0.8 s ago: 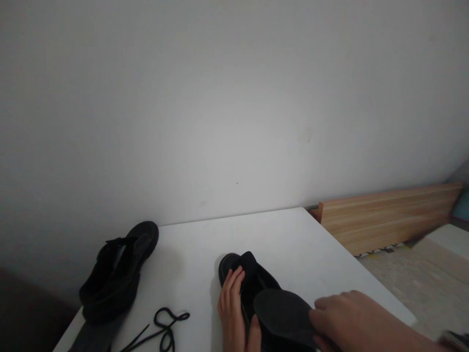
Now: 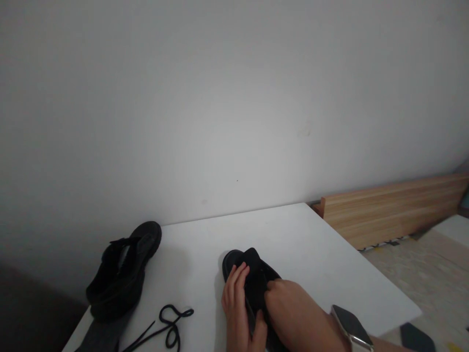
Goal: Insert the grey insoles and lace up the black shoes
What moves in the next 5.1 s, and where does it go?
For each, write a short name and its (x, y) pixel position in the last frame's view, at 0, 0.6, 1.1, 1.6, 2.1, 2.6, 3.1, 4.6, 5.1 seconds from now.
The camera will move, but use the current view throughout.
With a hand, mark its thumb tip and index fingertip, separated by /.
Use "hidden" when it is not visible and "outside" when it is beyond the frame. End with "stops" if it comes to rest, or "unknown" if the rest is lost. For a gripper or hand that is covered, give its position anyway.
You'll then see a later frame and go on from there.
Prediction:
grey insole: (260, 295) (255, 296) (268, 307) hidden hidden hidden hidden hidden hidden
black shoelace: (171, 322) (171, 322) (171, 322) (171, 322) (171, 322) (170, 328) (184, 286) (270, 314) (332, 279)
left hand: (257, 303)/(245, 271) (258, 304)/(247, 272) (255, 303)/(249, 272) (255, 302)/(250, 273) (255, 331)/(244, 287) (171, 344)/(166, 322) (178, 284)/(178, 294) (263, 281)/(253, 295) (164, 325)/(166, 341)
right hand: (273, 305)/(268, 313) (267, 301)/(259, 301) (297, 326)/(289, 336) (277, 328)/(271, 331) (278, 337)/(248, 302) (276, 333)/(250, 310) (264, 344)/(247, 319) (325, 316)/(319, 337) unknown

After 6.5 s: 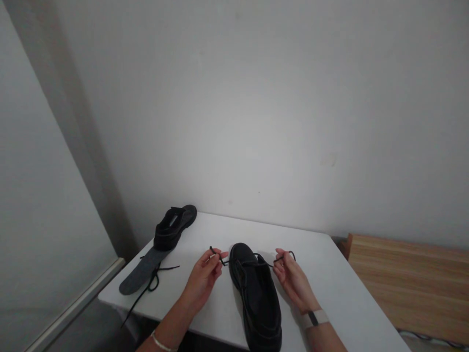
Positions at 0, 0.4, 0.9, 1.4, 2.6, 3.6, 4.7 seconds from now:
black shoelace: (252, 264) (249, 255) (247, 252) (244, 253) stops
left hand: (221, 254)/(219, 254) (229, 254)/(226, 254) (230, 254)/(229, 257) (229, 256)/(227, 258) (225, 258)/(224, 260) (226, 260)/(228, 260) (231, 259)/(233, 261)
right hand: (285, 251)/(277, 251) (268, 255)/(261, 256) (267, 258)/(265, 258) (263, 259)/(262, 262) (261, 262)/(260, 264) stops

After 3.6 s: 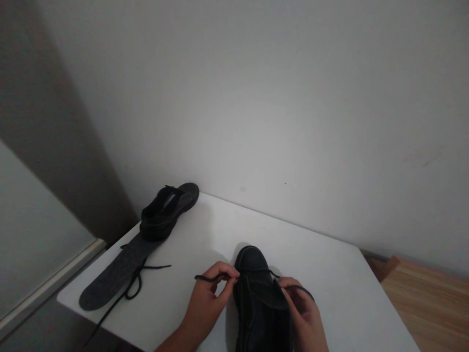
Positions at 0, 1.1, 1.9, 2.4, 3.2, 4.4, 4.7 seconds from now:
black shoelace: (256, 271) (256, 271) (257, 271) (261, 275) (264, 267) (278, 267) (301, 264)
left hand: (233, 279)/(236, 280) (241, 281)/(245, 283) (243, 282)/(242, 277) (255, 282)/(251, 293) (262, 279)/(258, 270) (262, 264)/(256, 260) (264, 258)/(261, 256)
right hand: (280, 289)/(277, 288) (280, 290)/(279, 287) (289, 301)/(279, 305) (279, 280)/(271, 286) (275, 281)/(265, 282) (298, 266)/(297, 259) (379, 268)/(375, 264)

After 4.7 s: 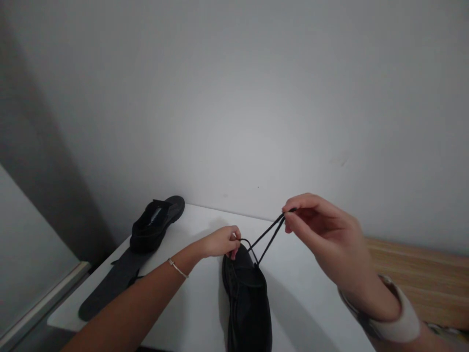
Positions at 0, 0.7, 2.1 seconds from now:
black shoelace: (266, 238) (267, 221) (285, 214)
left hand: (245, 247)/(244, 247) (250, 255)/(252, 267) (254, 250)/(251, 235)
right hand: (285, 214)/(282, 212) (294, 175)/(291, 173) (313, 163)/(319, 158)

